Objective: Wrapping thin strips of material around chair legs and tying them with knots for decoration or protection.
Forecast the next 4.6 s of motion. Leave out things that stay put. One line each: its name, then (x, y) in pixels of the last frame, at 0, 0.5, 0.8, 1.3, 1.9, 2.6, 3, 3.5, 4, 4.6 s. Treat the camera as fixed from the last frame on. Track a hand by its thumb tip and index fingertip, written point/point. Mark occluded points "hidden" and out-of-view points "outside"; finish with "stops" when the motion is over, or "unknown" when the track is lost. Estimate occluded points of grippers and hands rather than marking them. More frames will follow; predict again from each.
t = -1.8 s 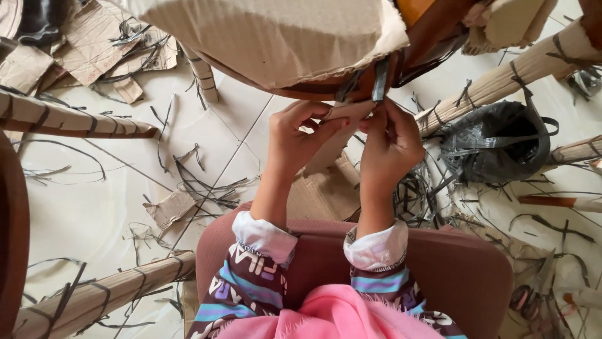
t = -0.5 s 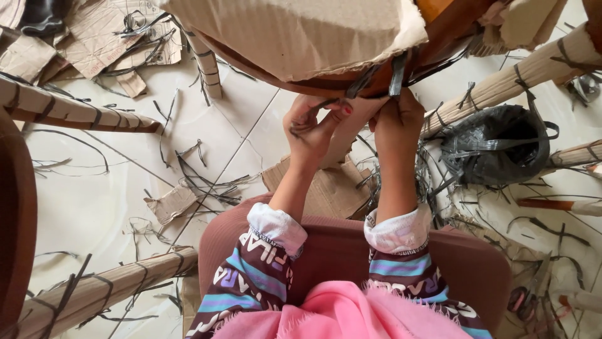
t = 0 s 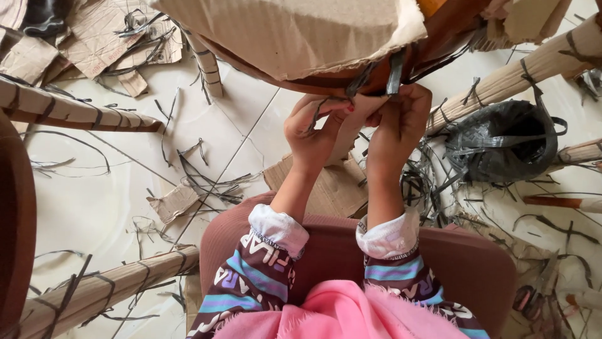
black plastic strip: (329, 103) (354, 122) (359, 129) (381, 112) (387, 125) (382, 121) (371, 127) (369, 134) (379, 123) (362, 116)
left hand: (350, 104)/(348, 103) (349, 108)/(348, 108) (357, 120)/(365, 127) (371, 119)/(376, 111) (378, 120)/(386, 117) (374, 117)/(381, 114) (369, 125)/(381, 128) (371, 128)/(381, 130) (371, 126)/(379, 130) (349, 116)/(356, 117)
right hand: (396, 102)/(397, 95) (380, 114)/(376, 112) (377, 118)/(368, 111) (383, 124)/(388, 118) (389, 152)/(401, 128) (384, 126)/(384, 126) (379, 116)/(382, 116) (379, 123)/(378, 122) (394, 127)/(382, 133) (389, 135)/(379, 142)

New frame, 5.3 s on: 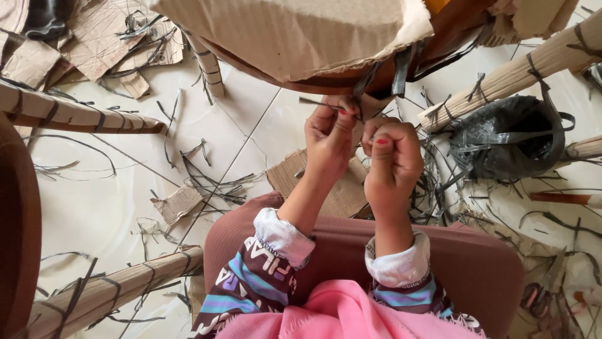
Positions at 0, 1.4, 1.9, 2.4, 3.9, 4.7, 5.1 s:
black plastic strip: (357, 109) (362, 103) (362, 101) (368, 103) (359, 106) stops
left hand: (347, 108)/(353, 110) (342, 93)/(343, 91) (355, 102)/(349, 97) (357, 108)/(353, 104) (347, 108)/(344, 112) (339, 134)/(333, 120) (355, 119)/(322, 110)
right hand: (386, 134)/(375, 145) (381, 119)/(377, 135) (373, 103)/(376, 125) (378, 112)/(386, 119) (370, 113)/(370, 111) (369, 113)/(365, 116) (362, 120)/(363, 113)

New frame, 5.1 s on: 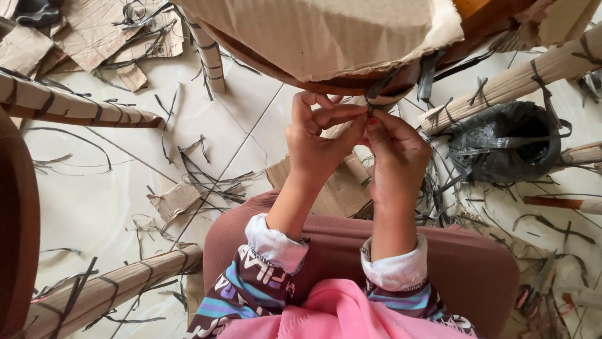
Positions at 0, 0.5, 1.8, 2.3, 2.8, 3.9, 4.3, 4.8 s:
black plastic strip: hidden hidden (371, 170) (394, 132) (377, 114) (372, 148) (371, 145) (369, 155)
left hand: (363, 119)/(331, 109) (358, 102)/(334, 107) (356, 195)/(349, 183) (331, 161)/(331, 156) (338, 86)/(334, 90) (368, 146)/(363, 144) (363, 150)/(367, 141) (365, 153)/(369, 154)
right hand: (370, 120)/(371, 113) (383, 128)/(385, 123) (373, 171)/(372, 164) (398, 143)/(401, 133) (380, 111)/(377, 117) (369, 156)/(370, 158) (365, 149)/(370, 148) (368, 142)/(361, 132)

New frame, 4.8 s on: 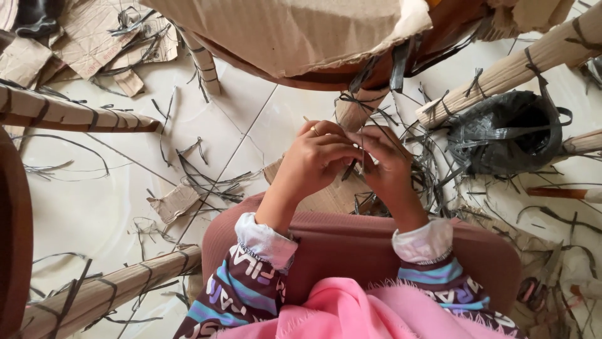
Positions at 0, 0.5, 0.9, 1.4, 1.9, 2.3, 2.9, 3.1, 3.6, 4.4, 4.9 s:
black plastic strip: (358, 155) (363, 158) (362, 145) (358, 157) (351, 135) (342, 130) (332, 127) (331, 121) (344, 122) (345, 134) (340, 126)
left hand: (354, 154)/(358, 154) (339, 139)/(348, 129) (351, 133)/(354, 129) (354, 140)/(359, 138) (348, 131)/(349, 125) (315, 120)/(316, 115) (309, 111)/(317, 112) (313, 98)/(320, 99) (315, 90)/(320, 90) (341, 120)/(340, 117) (338, 127)/(339, 128)
right hand: (357, 142)/(349, 133) (359, 146)/(351, 144) (364, 146)/(364, 147) (350, 147)/(347, 140) (356, 141)/(351, 143) (354, 138)/(350, 139) (339, 139)/(347, 137) (327, 146)/(333, 145) (353, 144)/(360, 153) (345, 151)/(349, 156) (330, 130)/(339, 124)

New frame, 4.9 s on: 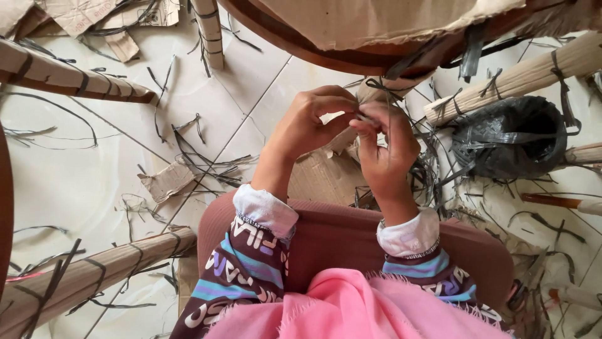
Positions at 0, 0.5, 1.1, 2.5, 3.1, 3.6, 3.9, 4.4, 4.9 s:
black plastic strip: (363, 115) (357, 101) (357, 105) (352, 110) (367, 111) stops
black plastic strip: hidden hidden hidden hidden hidden (393, 147) (398, 143) (416, 114) (330, 94)
left hand: (359, 116)/(359, 116) (359, 104)/(358, 102) (346, 119)/(347, 82) (340, 115)/(324, 99) (330, 173)/(332, 164) (330, 179)/(342, 173) (331, 179)/(341, 172) (326, 127)/(316, 122) (334, 85)/(346, 86)
right hand: (353, 118)/(363, 112) (362, 111)/(355, 112) (366, 112)/(356, 109) (351, 122)/(359, 122) (420, 194)/(423, 194) (376, 173)/(380, 165) (386, 155)/(386, 154) (418, 123)/(420, 118) (390, 104)/(391, 112)

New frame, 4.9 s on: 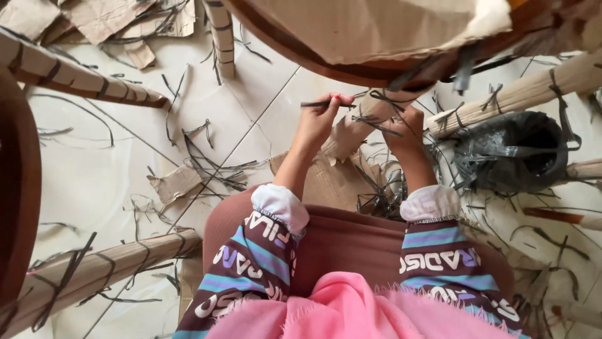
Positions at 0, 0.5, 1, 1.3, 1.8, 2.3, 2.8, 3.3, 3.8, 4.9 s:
black plastic strip: (334, 105) (363, 147) (366, 143) (362, 150) (354, 149) (346, 155) (346, 153) (341, 146) (349, 139) (351, 142)
left hand: (338, 96)/(350, 97) (351, 156)/(351, 153) (358, 149)/(362, 147) (354, 149)/(357, 149) (348, 157)/(348, 155) (349, 156)/(352, 153) (348, 149)/(350, 148) (335, 112)/(340, 131) (316, 96)/(325, 111) (350, 144)/(350, 142)
right hand: (392, 116)/(393, 123) (369, 151)/(368, 150) (355, 158)/(356, 156) (361, 147)/(363, 143) (358, 148)/(355, 146) (360, 145)/(357, 152) (354, 151)/(352, 153) (341, 156)/(339, 159) (365, 156)/(365, 159) (350, 155)/(343, 155)

